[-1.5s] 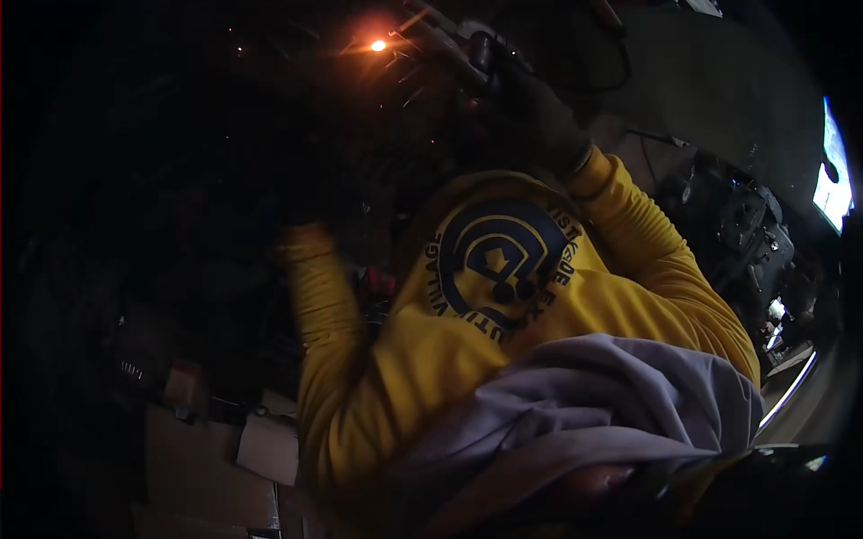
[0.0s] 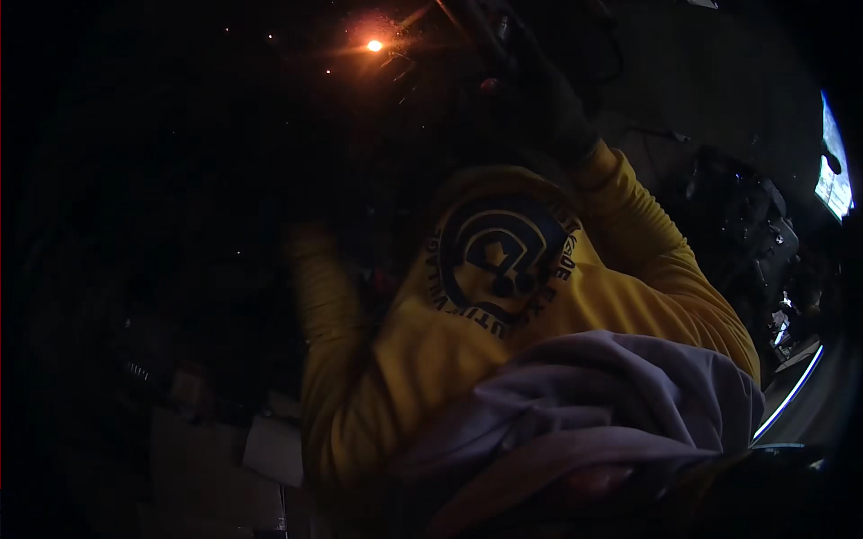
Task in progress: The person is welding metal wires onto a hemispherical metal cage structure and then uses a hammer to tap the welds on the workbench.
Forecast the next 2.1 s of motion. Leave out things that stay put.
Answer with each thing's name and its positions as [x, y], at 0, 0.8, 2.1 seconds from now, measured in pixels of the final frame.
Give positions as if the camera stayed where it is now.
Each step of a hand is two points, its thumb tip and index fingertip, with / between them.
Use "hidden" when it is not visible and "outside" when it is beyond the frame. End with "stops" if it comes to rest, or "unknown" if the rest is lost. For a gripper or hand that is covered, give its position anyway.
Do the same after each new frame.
hemispherical metal wire cage: hidden [371, 86] [273, 108]
welding electrode holder: [491, 32] [551, 35] [636, 33]
left hand: [322, 133]/[311, 121] [320, 109]/[290, 114] [205, 140]/[170, 171]
right hand: [486, 89]/[501, 25] [544, 90]/[568, 54] [654, 42]/[639, 19]

